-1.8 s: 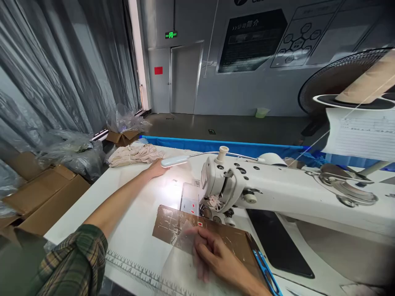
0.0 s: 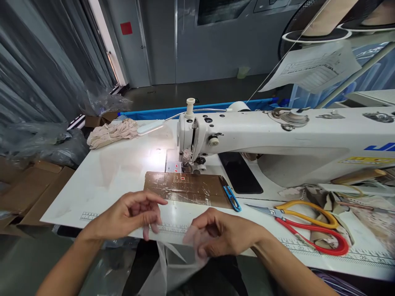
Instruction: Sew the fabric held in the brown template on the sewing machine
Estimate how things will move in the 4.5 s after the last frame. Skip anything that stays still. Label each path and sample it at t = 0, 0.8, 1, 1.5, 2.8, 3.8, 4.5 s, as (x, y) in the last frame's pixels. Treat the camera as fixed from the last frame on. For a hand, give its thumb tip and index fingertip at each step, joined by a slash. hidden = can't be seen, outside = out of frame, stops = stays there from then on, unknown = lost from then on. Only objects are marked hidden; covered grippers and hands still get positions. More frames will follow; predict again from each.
sheer pale pink fabric piece: (180, 259) (180, 195) (185, 193) (184, 189) (161, 180) (166, 185) (165, 186)
left hand: (159, 214)/(167, 206) (173, 189)/(176, 187) (160, 218)/(178, 187) (174, 185)/(184, 186) (158, 186)/(164, 169) (156, 189)/(155, 186) (173, 208)/(175, 201)
right hand: (202, 262)/(184, 248) (193, 191)/(192, 183) (205, 185)/(201, 181) (199, 182)/(200, 180) (167, 171)/(166, 164) (185, 186)/(175, 178) (188, 188)/(175, 182)

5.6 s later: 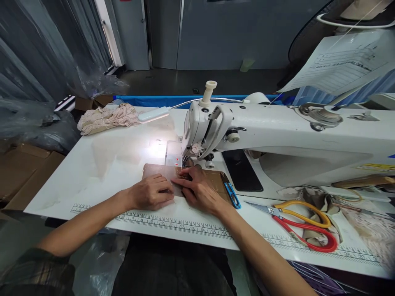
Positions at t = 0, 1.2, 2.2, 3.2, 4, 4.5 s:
sheer pale pink fabric piece: (164, 179) (165, 180) (168, 182) (171, 180) (166, 182) (172, 175)
left hand: (173, 198)/(171, 200) (170, 200)/(167, 202) (172, 200)/(172, 202) (169, 197)/(172, 197) (165, 208)/(165, 204) (173, 181)/(174, 176)
right hand: (185, 185)/(172, 180) (189, 182)/(177, 176) (200, 176)/(189, 172) (195, 184)/(181, 177) (193, 184)/(179, 178) (192, 190)/(177, 187)

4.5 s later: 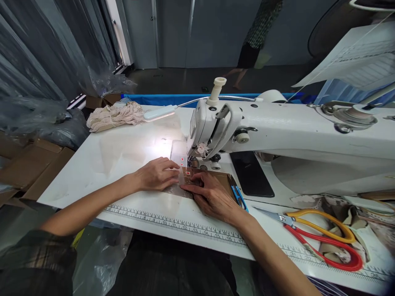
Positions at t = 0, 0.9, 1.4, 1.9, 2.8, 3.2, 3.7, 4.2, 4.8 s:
sheer pale pink fabric piece: (176, 174) (179, 167) stops
left hand: (177, 181)/(178, 175) (184, 172)/(186, 162) (185, 172)/(186, 163) (185, 174)/(184, 167) (183, 173)/(186, 164) (184, 172)/(187, 165) (184, 172)/(188, 165) (182, 177)/(184, 176) (185, 173)/(185, 166)
right hand: (195, 191)/(180, 187) (197, 184)/(186, 175) stops

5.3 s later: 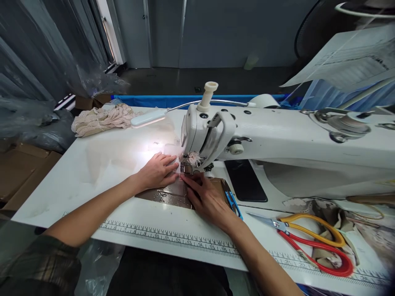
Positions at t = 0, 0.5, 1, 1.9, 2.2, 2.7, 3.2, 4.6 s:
sheer pale pink fabric piece: (173, 166) (175, 172) (176, 182) (177, 183) (176, 180) (176, 176) (176, 180) (172, 168)
left hand: (178, 175)/(177, 168) (174, 180)/(173, 179) (174, 188)/(173, 189) (176, 190)/(178, 189) (176, 182)/(177, 186) (178, 185)/(180, 185) (177, 188)/(176, 189) (173, 192)/(178, 184)
right hand: (189, 188)/(180, 176) (201, 181)/(191, 177) (197, 179)/(189, 180) (195, 182)/(184, 176) (182, 194)/(178, 183) (196, 179)/(187, 176) (191, 182)/(181, 175) (188, 183)/(181, 175)

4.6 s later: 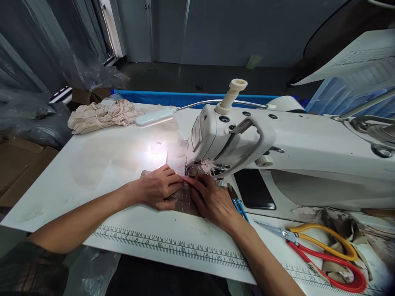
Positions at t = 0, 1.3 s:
sheer pale pink fabric piece: (176, 170) (176, 159)
left hand: (177, 197)/(182, 188) (181, 187)/(181, 172)
right hand: (192, 188)/(185, 178) (208, 175)/(204, 181)

